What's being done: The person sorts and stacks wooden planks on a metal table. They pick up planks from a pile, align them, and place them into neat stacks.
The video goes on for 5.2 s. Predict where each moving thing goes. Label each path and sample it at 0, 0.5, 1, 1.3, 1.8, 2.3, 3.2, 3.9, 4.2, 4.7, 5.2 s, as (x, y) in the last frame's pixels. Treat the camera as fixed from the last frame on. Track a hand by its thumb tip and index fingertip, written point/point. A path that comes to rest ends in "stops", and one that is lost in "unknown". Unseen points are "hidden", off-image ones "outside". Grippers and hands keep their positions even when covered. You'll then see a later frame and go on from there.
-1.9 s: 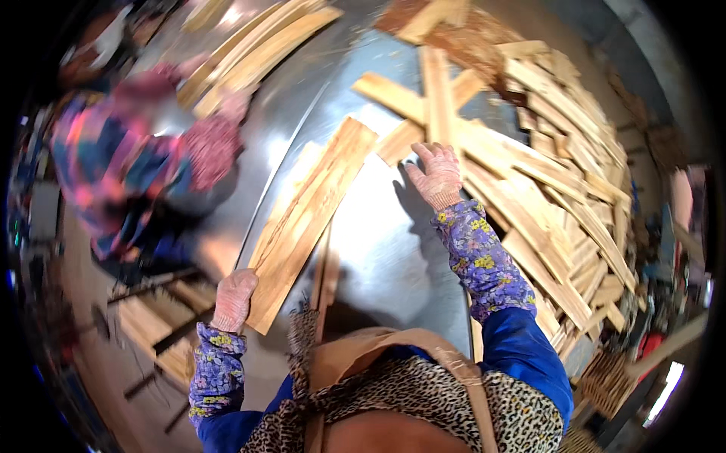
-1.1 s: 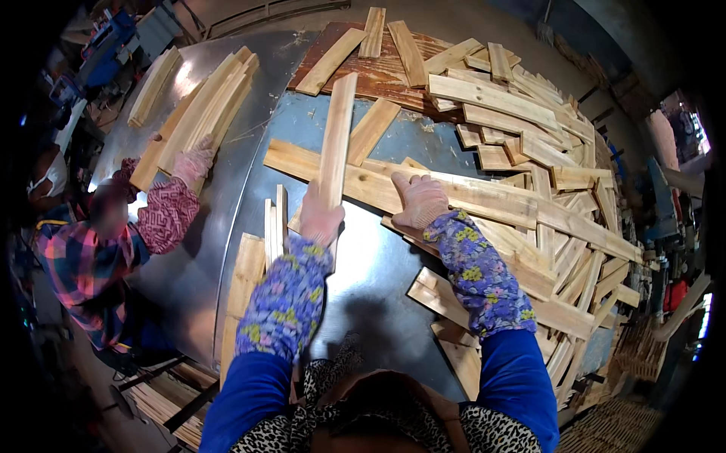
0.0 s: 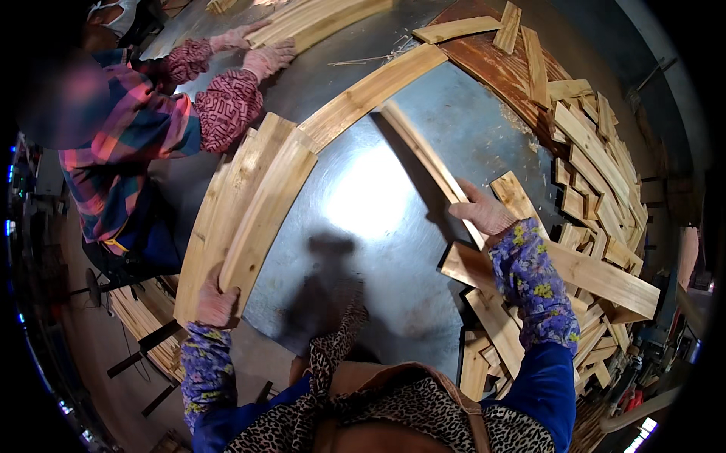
pair of wooden planks: (437, 170) (417, 246) (329, 228) hidden hidden hidden hidden hidden hidden hidden hidden
tan wooden plank: (369, 96) (381, 86) (380, 31) (356, 63) (194, 212) (199, 220) hidden hidden hidden hidden hidden
tan wooden plank: (590, 277) (590, 277) (590, 277) (590, 277) (486, 184) (262, 244) hidden hidden hidden hidden hidden
bundle of wooden planks: hidden hidden hidden hidden hidden hidden (466, 279) (444, 279) (417, 271) (413, 266) (437, 271)
long wooden plank: hidden hidden hidden hidden hidden hidden (575, 236) (523, 199) (489, 196) (435, 270) hidden
wooden plank: hidden hidden hidden hidden hidden hidden hidden hidden (568, 249) (530, 192) hidden
left hand: (235, 287)/(228, 265) (348, 131)/(344, 96) (344, 69)/(346, 50) (364, 71)/(372, 66) (178, 253)/(177, 234) (188, 238)/(182, 223) (445, 298)/(442, 305) (411, 261)/(453, 278) (387, 252)/(435, 259) (380, 255)/(424, 258) (403, 268)/(435, 278)
right hand: (449, 210)/(454, 180) (420, 284)/(394, 274) (296, 275)/(313, 249) (317, 231)/(325, 212) (474, 194)/(474, 159) (307, 188)/(324, 186) (528, 285)/(541, 273) (540, 241)/(546, 208) (501, 269)/(508, 259) (538, 217)/(536, 199) (538, 264)/(540, 229)

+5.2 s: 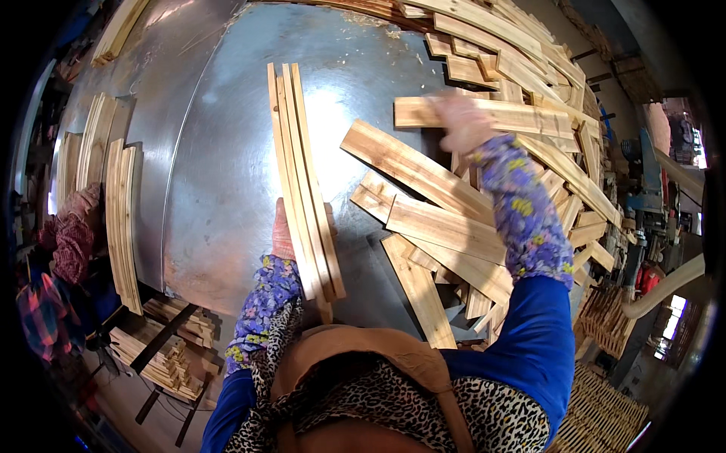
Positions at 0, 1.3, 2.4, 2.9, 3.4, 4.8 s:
bundle of wooden planks: (304, 181) (262, 183) (249, 191) (226, 196) (75, 180) (75, 180)
wooden plank: (482, 116) (435, 149) (322, 178) hidden hidden hidden
bundle of wooden planks: hidden hidden hidden (479, 185) (357, 220) (291, 226)
left hand: (278, 193)/(320, 193) (267, 264)/(232, 225) (261, 280)/(222, 241) (234, 291)/(206, 253) (335, 246)/(334, 228) (275, 213)/(311, 225)
right hand: (442, 143)/(427, 107) (446, 272)/(459, 235) (302, 179)/(328, 170) (429, 183)/(463, 161) (415, 217)/(438, 189) (350, 153)/(379, 131)

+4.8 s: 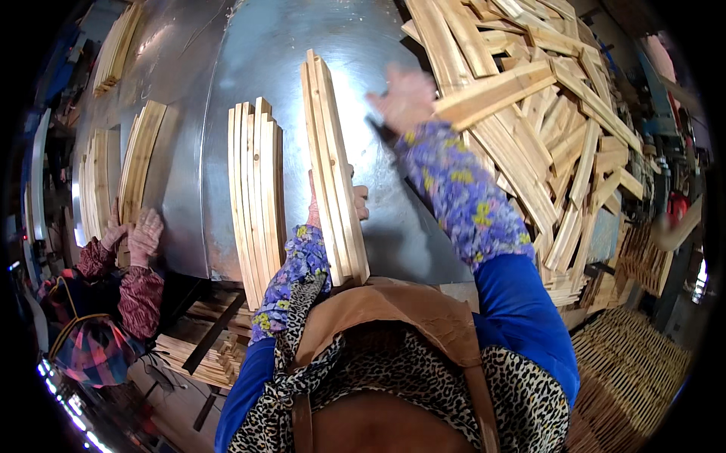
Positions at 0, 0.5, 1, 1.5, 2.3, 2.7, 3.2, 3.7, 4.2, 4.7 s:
bundle of wooden planks: (334, 170) (347, 139) (339, 116) (307, 139) (242, 165) (268, 153) (272, 162) stops
wide wooden plank: (490, 96) (381, 93) (353, 110) hidden hidden hidden hidden hidden hidden hidden
wooden plank: hidden (457, 16) (387, 17) (354, 92) hidden hidden hidden hidden hidden hidden
wooden plank: hidden hidden hidden (411, 86) (306, 112) (279, 144) hidden hidden hidden hidden
wooden plank: hidden hidden hidden hidden (444, 50) (444, 50) (365, 32) (333, 38) (306, 124) (309, 122)
tan wooden plank: hidden hidden hidden hidden hidden hidden (240, 183) (180, 224) (193, 200) (180, 166)
left hand: (315, 167)/(351, 172) (322, 134)/(370, 136) (333, 129)/(368, 127) (288, 149)/(328, 142) (278, 212)/(230, 190) (306, 214)/(260, 193) (243, 219)/(242, 220) (180, 231)/(174, 242) (201, 205)/(204, 177) (221, 176)/(200, 155)
right hand: (374, 100)/(396, 78) (420, 129)/(414, 128) (377, 32)/(408, 9) (363, 140)/(372, 104) (326, 159)/(348, 148) (384, 76)/(409, 72) (365, 50)/(376, 47) (393, 36)/(376, 15) (315, 129)/(333, 126) (318, 115)/(326, 125)

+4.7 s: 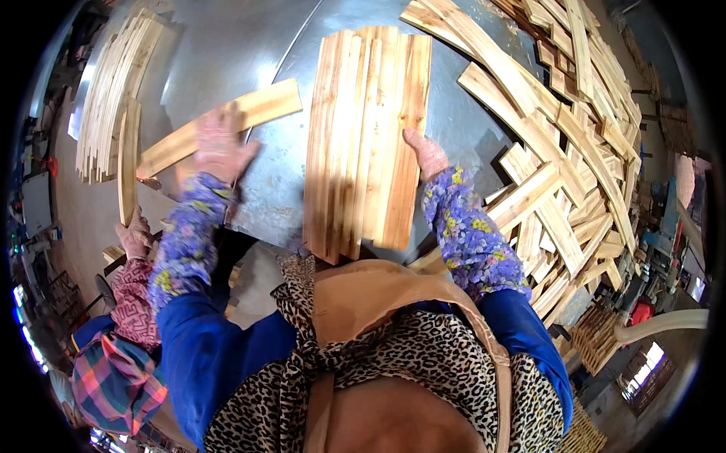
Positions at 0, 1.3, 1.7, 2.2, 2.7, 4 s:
bundle of wooden planks: (354, 142) (318, 97) (315, 102) (312, 100) (327, 97) (335, 134)
tan wooden plank: (218, 127) (200, 92) (200, 92) hidden hidden hidden
long wooden plank: hidden (428, 20) (374, 117) (339, 108) hidden hidden
pair of wooden planks: hidden hidden (545, 94) (529, 84) (438, 13) (378, 176)
left hand: (260, 147)/(239, 110) (341, 176)/(304, 132) (338, 173)/(295, 130) (327, 177)/(289, 127) (326, 171)/(290, 124) (334, 161)/(294, 116)
right hand: (406, 127)/(397, 132) (441, 59)/(454, 38) (365, 151)/(383, 152) (526, 103)/(531, 72) (445, 41)/(448, 24) (390, 132)/(395, 133)

